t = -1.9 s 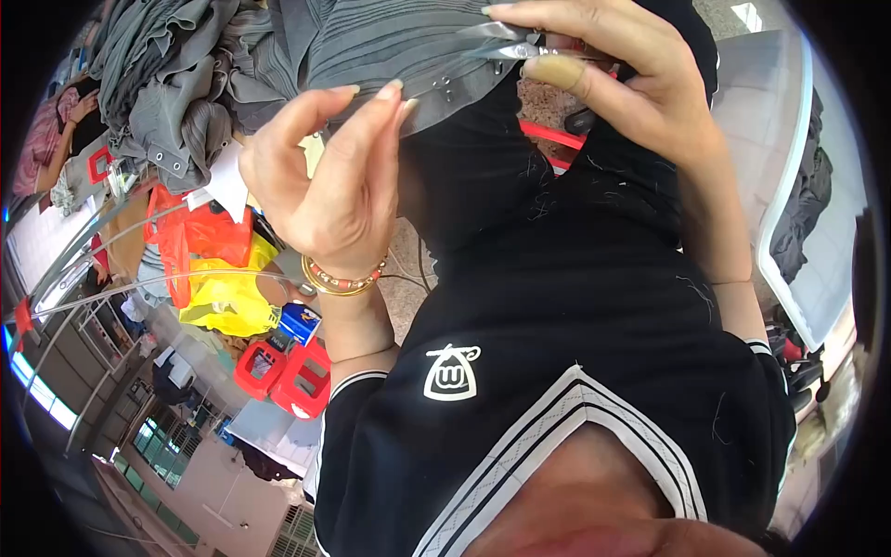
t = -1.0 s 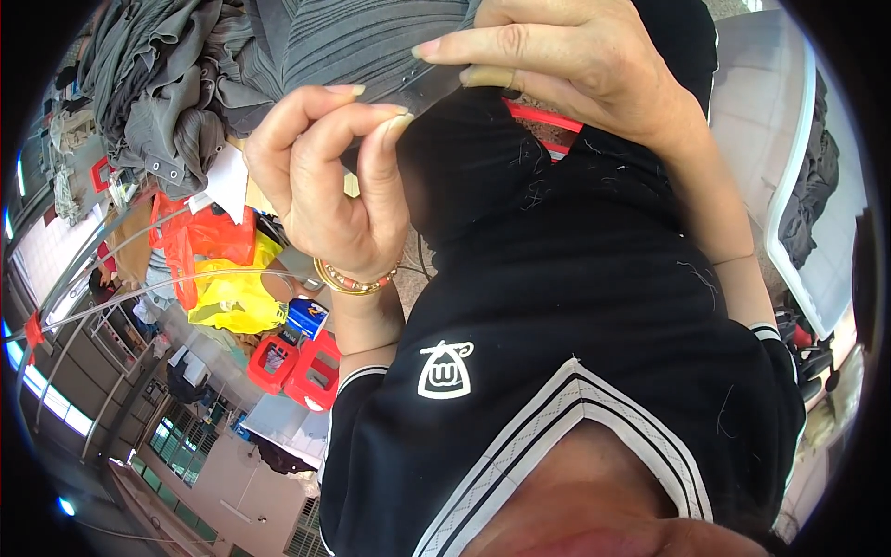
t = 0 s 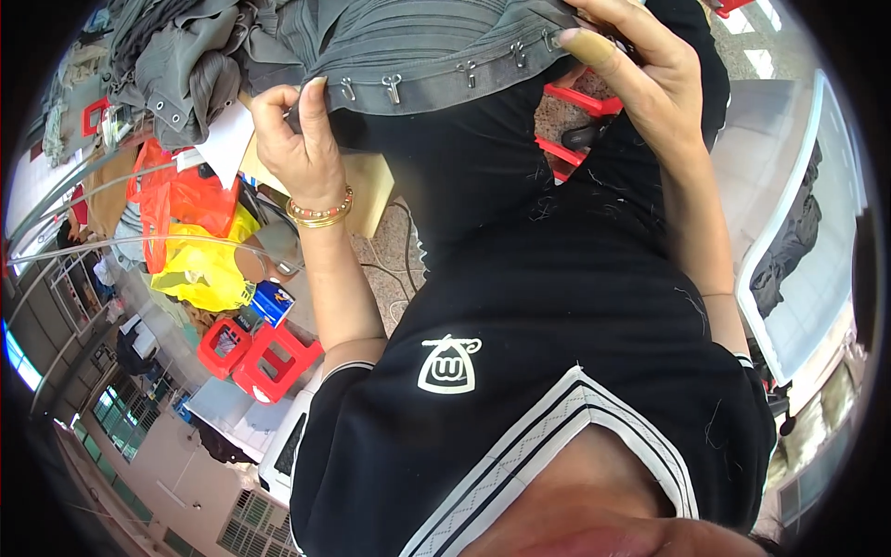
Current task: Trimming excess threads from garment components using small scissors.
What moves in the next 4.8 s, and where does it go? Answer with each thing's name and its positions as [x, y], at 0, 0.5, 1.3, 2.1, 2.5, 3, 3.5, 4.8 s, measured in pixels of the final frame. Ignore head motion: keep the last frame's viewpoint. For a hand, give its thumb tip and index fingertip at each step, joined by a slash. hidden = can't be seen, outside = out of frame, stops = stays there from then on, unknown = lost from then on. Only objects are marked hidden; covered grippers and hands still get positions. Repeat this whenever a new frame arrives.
small metal thread snips: [596, 25] [568, 42] [530, 71] [516, 71] hidden hidden hidden [469, 65]
gray pleated garment with metal hooks: [425, 49] [452, 40] [435, 44] [421, 58] [437, 54] [442, 47] [447, 50] [408, 44]
left hand: [310, 83]/[301, 97] [431, 84]/[414, 46] [445, 95]/[424, 87] [356, 90]/[360, 80] [420, 89]/[350, 51] [342, 122]/[319, 104] [342, 106]/[329, 86] [407, 97]/[395, 91]
right hand: [536, 31]/outside [546, 74]/[529, 7] [531, 104]/[499, 35] [523, 107]/[480, 33] [537, 25]/outside outside outside [498, 93]/[459, 39]

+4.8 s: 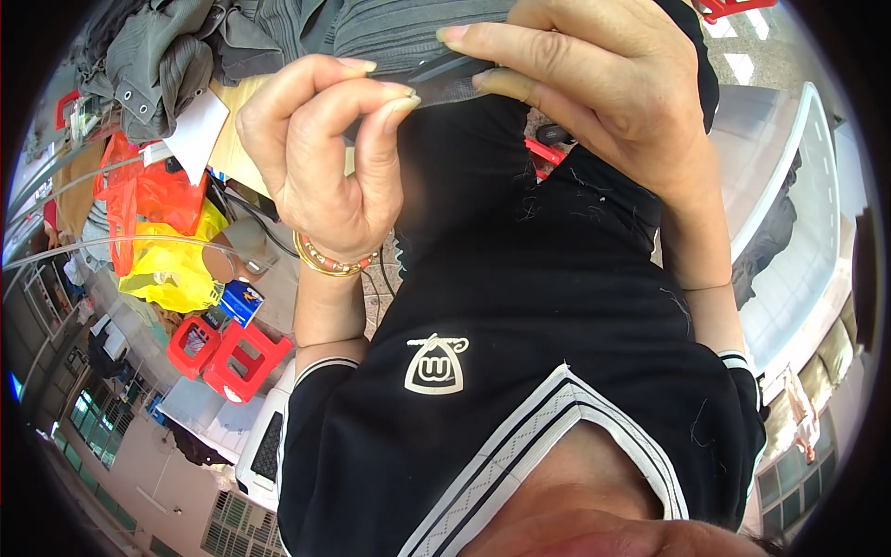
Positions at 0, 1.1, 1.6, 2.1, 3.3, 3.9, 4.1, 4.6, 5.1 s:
small metal thread snips: [480, 63] [588, 62] [589, 61] [554, 58] [495, 49] [614, 30] [603, 30] [576, 35] [526, 40]
gray pleated garment with metal hooks: [411, 33] [470, 15] [472, 5] [468, 6] [433, 13] [443, 30] [435, 30] [456, 17] [426, 5]
left hand: [403, 93]/[393, 85] [460, 77]/[449, 61] [452, 57]/[463, 36] [462, 66]/[444, 55] [381, 47]/[388, 30] [302, 96]/[288, 91] [308, 89]/[294, 66] [402, 61]/[411, 29] [425, 63]/[413, 50]
right hand: [507, 95]/[474, 33] [572, 86]/[574, 15] [569, 79]/[569, 17] [543, 77]/[534, 16] [513, 79]/[488, 26] [582, 51]/outside [579, 50]/outside [557, 65]/outside [531, 75]/[503, 10]

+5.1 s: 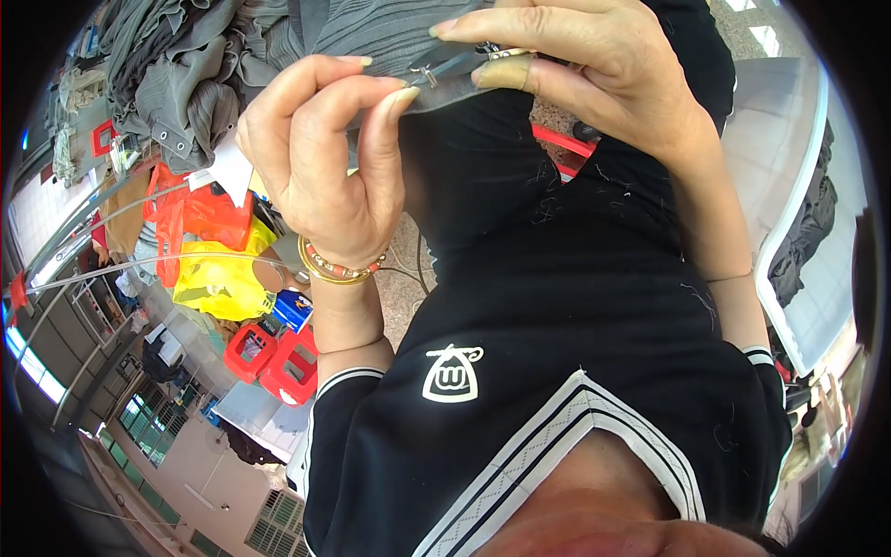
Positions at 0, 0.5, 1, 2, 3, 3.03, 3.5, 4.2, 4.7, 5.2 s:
small metal thread snips: [487, 52] [546, 8] [580, 18] [555, 55] [592, 18] [592, 20] [580, 47] [597, 54] [586, 57] [585, 57]
gray pleated garment with metal hooks: [390, 38] [428, 32] [454, 5] [442, 19] outside outside outside outside outside outside
left hand: [405, 90]/[388, 82] [453, 129]/[421, 115] [446, 56]/[438, 29] [468, 90]/[455, 77] [491, 58]/[482, 25] [488, 59]/[481, 27] [470, 54]/[469, 34] [480, 44]/[485, 31] [467, 52]/[472, 37] [469, 44]/[469, 39]
right hand: [502, 84]/[457, 27] [534, 31]/outside [567, 42]/outside [556, 89]/[528, 26] [587, 29]/outside [584, 34]/outside [568, 65]/[558, 25] [575, 69]/[570, 24] [568, 79]/[564, 32] [571, 80]/[563, 35]

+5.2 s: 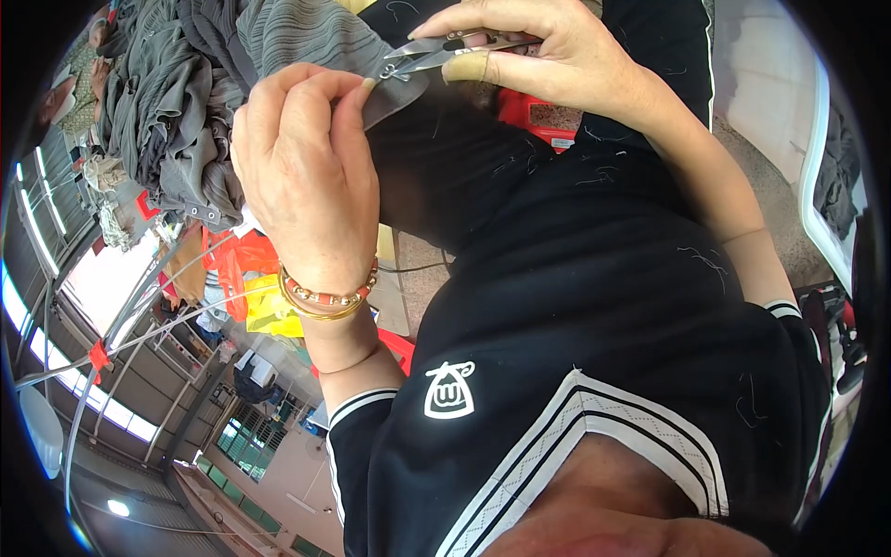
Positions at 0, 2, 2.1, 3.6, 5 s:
small metal thread snips: [457, 47] [387, 48] [386, 49] outside outside
gray pleated garment with metal hooks: [320, 39] [307, 43] [307, 44] [283, 33] [277, 35]
left hand: [354, 91]/[351, 87] [310, 65]/[273, 42] [309, 66]/[272, 42] [243, 30]/[255, 3] [229, 39]/[243, 3]
right hand: [455, 77]/[421, 40] [395, 68]/[360, 38] [392, 68]/[357, 39] outside [371, 13]/outside

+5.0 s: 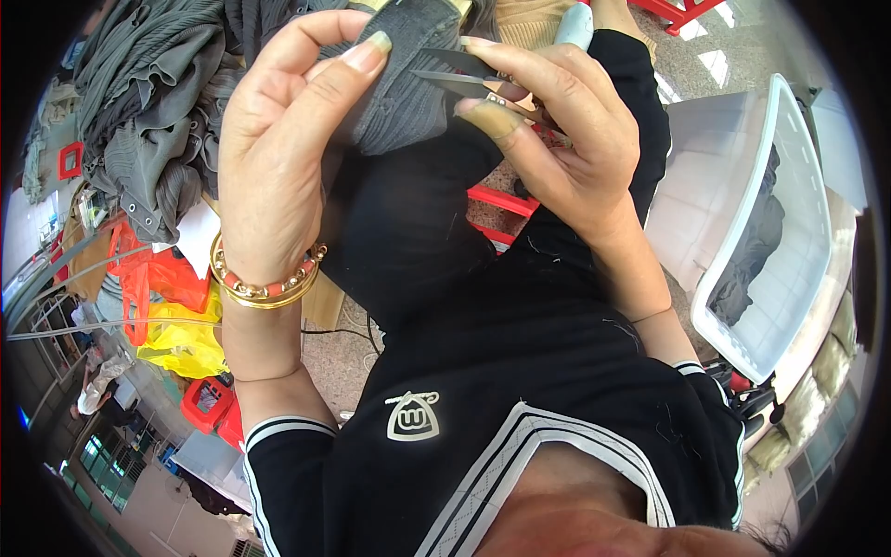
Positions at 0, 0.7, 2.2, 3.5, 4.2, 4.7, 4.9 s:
small metal thread snips: [493, 84] [492, 69] [478, 108] [631, 15] [546, 69] [484, 117] [461, 162]
gray pleated garment with metal hooks: [397, 86] [403, 87] [389, 87] [409, 67] [437, 162] [374, 167] [343, 171]
left hand: [355, 52]/[380, 20] [364, 51]/[380, 24] [356, 52]/outside [321, 130]/[341, 88] [315, 278]/[330, 169] [282, 239]/[294, 195] [273, 230]/[281, 191]
right hand: [467, 114]/[477, 57] [469, 99]/[480, 39] [465, 137]/[462, 79] [611, 26]/[594, 24] [673, 57]/[643, 61] [460, 156]/[455, 91] [442, 189]/[424, 124]

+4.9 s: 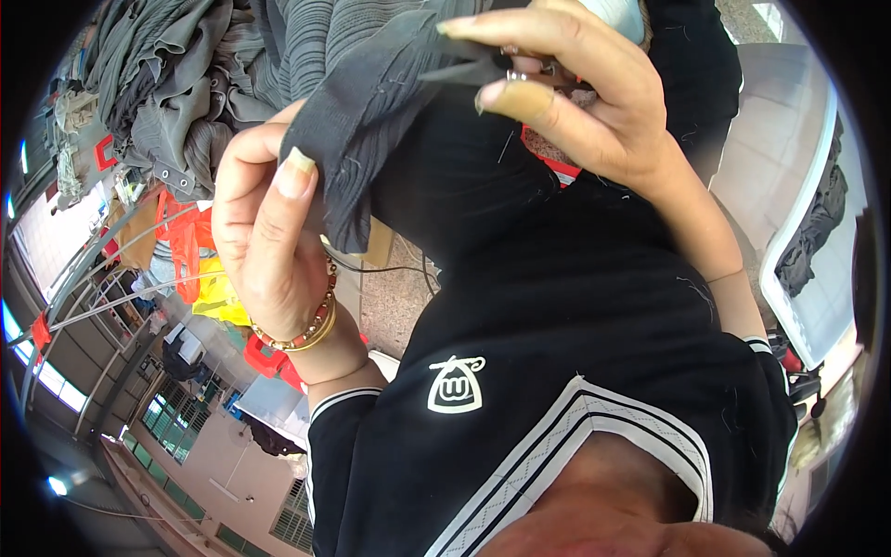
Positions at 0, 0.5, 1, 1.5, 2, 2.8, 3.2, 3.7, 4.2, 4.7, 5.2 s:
small metal thread snips: [507, 67] [487, 71] [484, 69] [473, 71] [470, 67] [482, 91] [495, 93] [488, 104] [470, 107] [509, 77] [512, 76]
gray pleated garment with metal hooks: [365, 91] [362, 84] [357, 85] [352, 91] [353, 99] [348, 107] [367, 88] [363, 94] [351, 93] [364, 108] [377, 118]
left hand: [287, 165]/[296, 122] [272, 175]/[289, 130] [269, 177]/[285, 114] [288, 169]/[303, 116] [293, 158]/[300, 106] [363, 154]/[339, 136] [377, 149]/[355, 127] [370, 149]/[355, 141] [382, 155]/[366, 144] [324, 177]/[292, 164] [328, 173]/[318, 162]
right hand: [487, 101]/[453, 25] [473, 115]/[433, 27] [468, 110]/[427, 26] [463, 116]/[417, 26] [461, 99]/[420, 35] [476, 128]/[423, 66] [489, 126]/[448, 65] [476, 146]/[430, 73] [467, 141]/[413, 72] [493, 114]/[458, 48] [497, 113]/[461, 51]

